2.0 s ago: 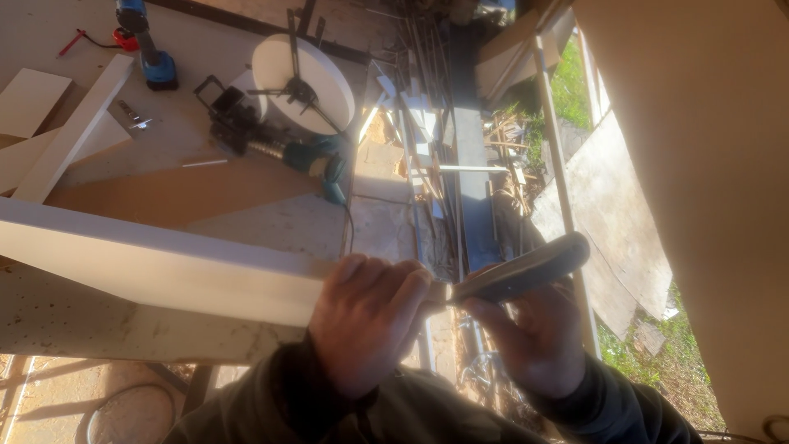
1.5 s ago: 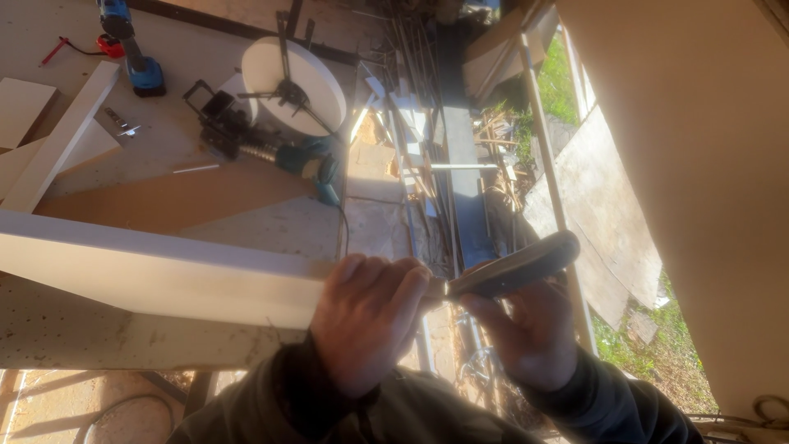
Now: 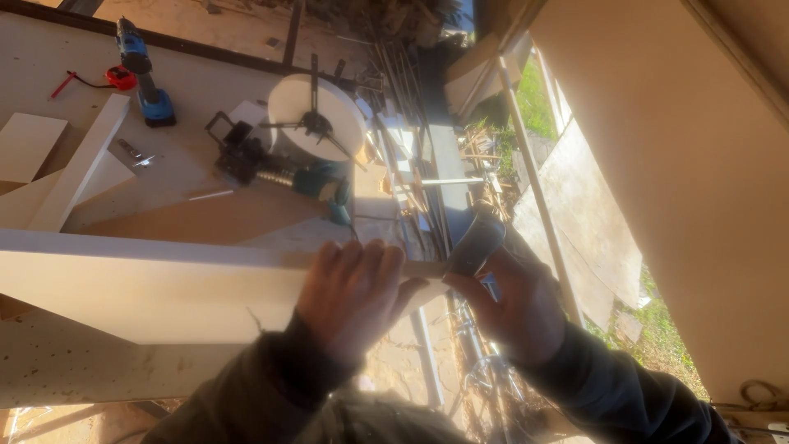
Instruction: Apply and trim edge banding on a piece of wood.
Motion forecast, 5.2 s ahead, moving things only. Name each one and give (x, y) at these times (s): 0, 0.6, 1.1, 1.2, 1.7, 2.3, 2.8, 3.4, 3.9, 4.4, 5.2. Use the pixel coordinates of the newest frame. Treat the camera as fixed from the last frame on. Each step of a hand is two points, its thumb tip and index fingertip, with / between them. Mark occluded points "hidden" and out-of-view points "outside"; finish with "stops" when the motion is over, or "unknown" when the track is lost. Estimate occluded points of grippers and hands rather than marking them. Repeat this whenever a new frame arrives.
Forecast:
white laminated wood panel: (210, 290) (204, 284) (168, 293) (173, 286) (187, 285) (208, 298) (200, 292) (161, 300) (127, 340) (96, 344) (59, 351)
gray utility knife: (475, 247) (465, 247) (433, 242) (437, 242) (428, 235) (421, 241) (349, 235) (99, 214) outside outside (95, 171)
left hand: (422, 280)/(392, 270) (440, 286)/(384, 274) (400, 288)/(387, 272) (380, 296)/(348, 273) outside (11, 249)/(8, 270) outside outside/(33, 234) outside/(57, 230) outside/(28, 246) outside
right hand: (452, 279)/(456, 260) (442, 278)/(447, 270) (415, 275)/(417, 259) (412, 276)/(418, 267) (404, 271)/(406, 267) (397, 271)/(401, 266) (326, 274)/(329, 263) (90, 269)/(93, 251) outside outside (81, 214)/(95, 190)

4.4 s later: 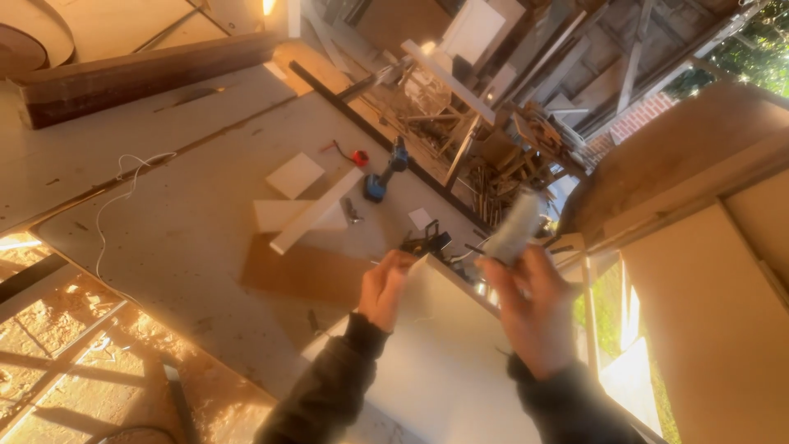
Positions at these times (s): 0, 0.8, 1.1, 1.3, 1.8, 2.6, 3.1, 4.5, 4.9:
white laminated wood panel: (444, 364) (466, 365) (451, 366) (447, 367) (441, 372) (436, 363) (444, 366) (558, 375) (581, 365)
gray utility knife: (509, 231) (571, 280) (574, 287) (572, 285) (494, 242) (469, 228) (558, 239) outside outside
thin white edge banding sliver: hidden (316, 308) (269, 299) (240, 293) stops
left hand: (396, 259)/(415, 269) (419, 275)/(412, 272) (316, 269)/(317, 245) (393, 268)/(396, 254) (444, 296)/(423, 256) (435, 280)/(434, 266) (432, 282)/(432, 260) (600, 389)/(598, 370) (666, 425)/(658, 414)
right hand: (486, 263)/(492, 253) (553, 300)/(538, 281) (550, 304)/(537, 292) (544, 304)/(533, 293) (461, 270)/(469, 256) (440, 257)/(456, 240) (516, 255)/(520, 244) outside outside

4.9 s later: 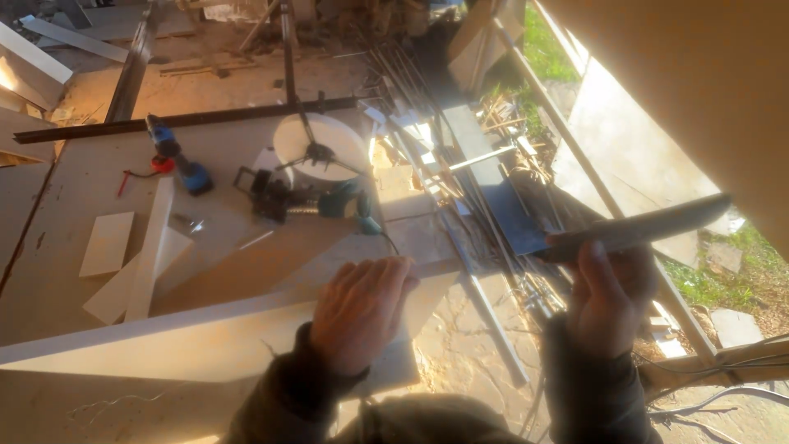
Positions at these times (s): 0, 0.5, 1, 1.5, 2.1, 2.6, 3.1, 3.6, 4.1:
white laminated wood panel: (234, 335) (305, 302) (401, 255) (415, 240) (378, 247) (366, 250) (347, 259) (347, 261) (363, 288)
gray utility knife: (635, 229) (614, 218) (599, 205) (576, 214) (548, 250) (535, 258) (522, 248) (523, 259) (444, 234)
left hand: (411, 280)/(404, 273) (481, 266)/(477, 262) (514, 259)/(510, 233) (525, 256)/(512, 247) (513, 252)/(507, 235) (505, 251)/(504, 235) (497, 258)/(495, 240) (504, 261)/(500, 249) (487, 286)/(472, 271)
right hand: (600, 240)/(602, 222) (594, 233)/(596, 214) (597, 217)/(598, 198) (578, 218)/(575, 201) (544, 240)/(540, 221) (534, 238)/(518, 225) (528, 230)/(515, 228) (535, 240)/(524, 232) (451, 246)/(446, 244)

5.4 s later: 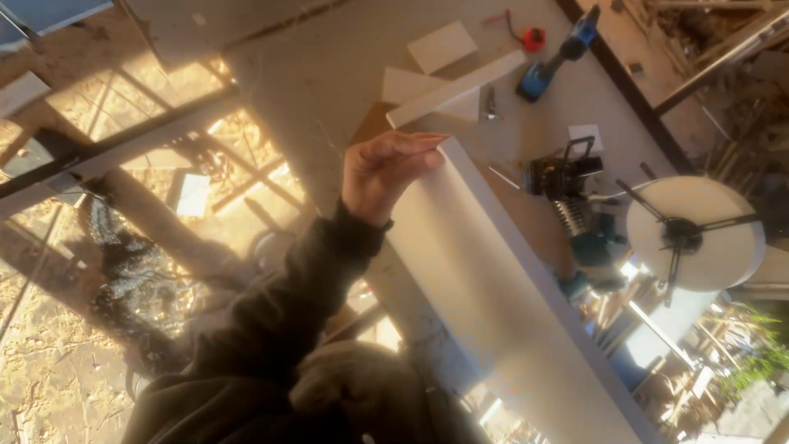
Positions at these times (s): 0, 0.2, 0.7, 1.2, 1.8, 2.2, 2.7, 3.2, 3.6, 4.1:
white laminated wood panel: (512, 308) (505, 309) (540, 310) (628, 356) (508, 332) (527, 365) (604, 379) (582, 391) (565, 399) (568, 408)
gray utility knife: hidden hidden hidden hidden (558, 336) (558, 336) (541, 331) (621, 432) outside outside
left hand: (432, 162)/(433, 150) (416, 198)/(420, 177) (416, 243)/(420, 221) (544, 267)/(592, 287) (513, 336)/(500, 274) (504, 371)/(483, 321) outside/(614, 442) outside outside outside
right hand: (601, 425)/(611, 403) (609, 427)/(623, 389) unknown

